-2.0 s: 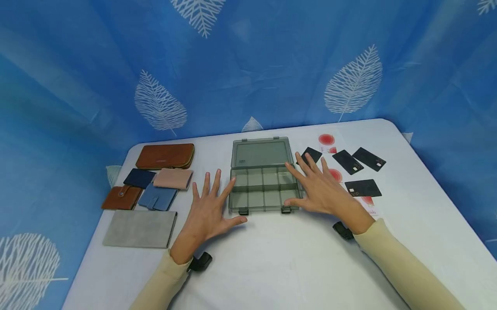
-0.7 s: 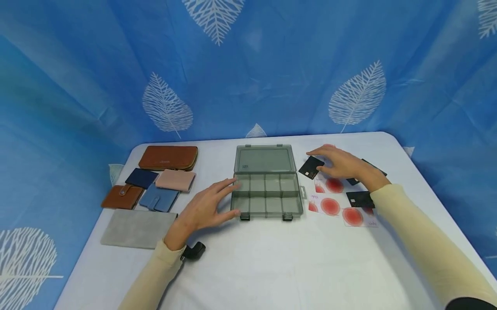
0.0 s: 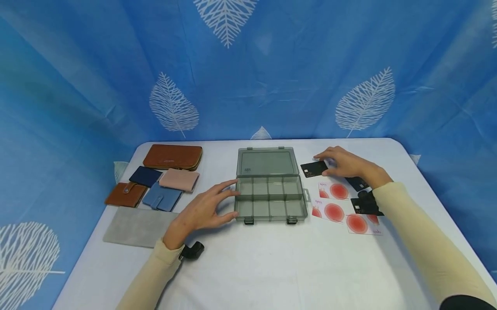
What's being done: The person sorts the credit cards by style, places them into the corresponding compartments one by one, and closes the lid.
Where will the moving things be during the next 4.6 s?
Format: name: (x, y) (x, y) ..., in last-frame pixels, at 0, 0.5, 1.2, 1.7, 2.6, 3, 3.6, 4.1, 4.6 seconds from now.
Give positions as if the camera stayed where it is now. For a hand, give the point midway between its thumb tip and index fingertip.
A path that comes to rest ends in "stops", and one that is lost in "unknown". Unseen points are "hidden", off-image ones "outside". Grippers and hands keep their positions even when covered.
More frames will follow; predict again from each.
black credit card: (315, 169) (317, 167) (308, 163) (275, 180) (256, 191) (251, 189) stops
right hand: (320, 167) (324, 166) (319, 158) (285, 174) (264, 188) (260, 188) (259, 190) (263, 189) (296, 158)

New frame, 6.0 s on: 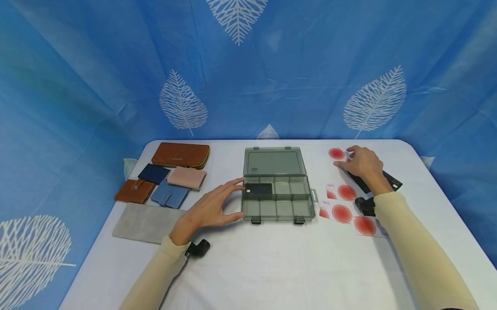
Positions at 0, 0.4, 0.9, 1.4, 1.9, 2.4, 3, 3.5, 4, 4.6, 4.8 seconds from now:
white card with red circles: (339, 156) (339, 156) (337, 155) (333, 159) (312, 164) (284, 182) (263, 206) (261, 208) stops
right hand: (345, 158) (346, 159) (344, 157) (344, 154) (322, 160) (292, 177) (270, 201) (269, 205) stops

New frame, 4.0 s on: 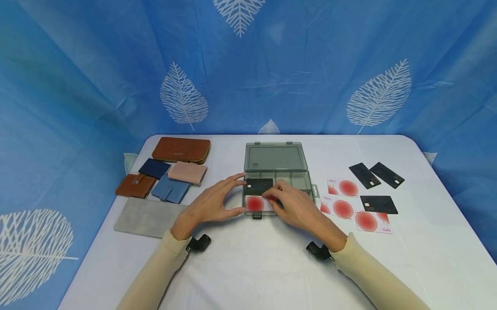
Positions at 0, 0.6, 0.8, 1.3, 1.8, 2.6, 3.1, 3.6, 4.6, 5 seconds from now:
black credit card: (387, 175) (387, 175) (387, 175) (387, 175) (387, 175) (387, 175) (387, 176) (391, 178) (378, 168) (337, 166)
right hand: (268, 201) (269, 203) (269, 203) (275, 198) (309, 174) (371, 166) (390, 173) (399, 177) (391, 162) (347, 159)

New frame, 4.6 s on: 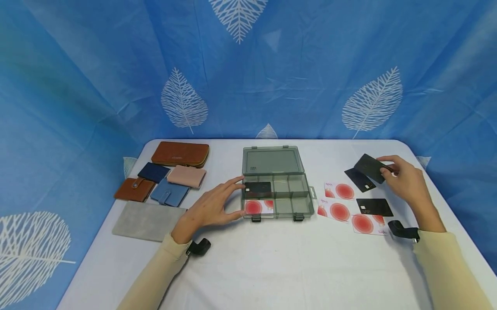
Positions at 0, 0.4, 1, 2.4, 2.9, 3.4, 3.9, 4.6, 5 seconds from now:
black credit card: (372, 169) (332, 166) (291, 173) (259, 186) stops
right hand: (385, 165) (342, 161) (298, 169) (268, 185) (266, 188) (272, 182) (300, 175) (333, 184) (345, 191)

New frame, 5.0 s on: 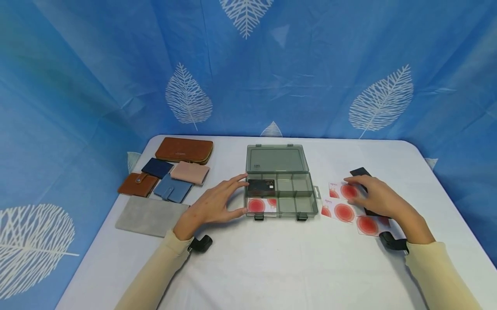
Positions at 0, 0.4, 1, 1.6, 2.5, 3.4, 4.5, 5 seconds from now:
white card with red circles: (344, 191) (345, 192) (345, 191) (340, 184) (298, 187) (269, 205) (262, 205) (261, 204)
right hand: (350, 192) (352, 194) (353, 192) (350, 179) (306, 182) (276, 201) (271, 205) (272, 207)

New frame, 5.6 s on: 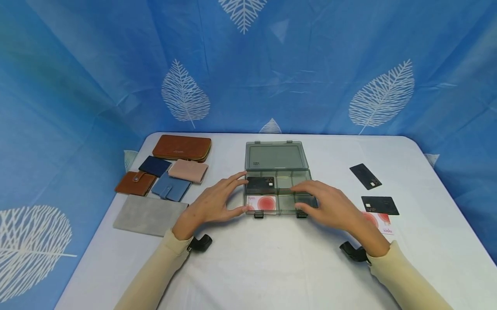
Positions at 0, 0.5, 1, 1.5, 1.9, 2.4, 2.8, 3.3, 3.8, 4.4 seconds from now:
white card with red circles: (337, 209) (337, 209) (337, 209) (338, 208) (339, 207) (340, 200) (330, 188) (305, 187) (284, 191) (269, 202)
right hand: (295, 199) (324, 199) (338, 206) (346, 210) (346, 210) (350, 196) (342, 184) (316, 183) (293, 185) (277, 197)

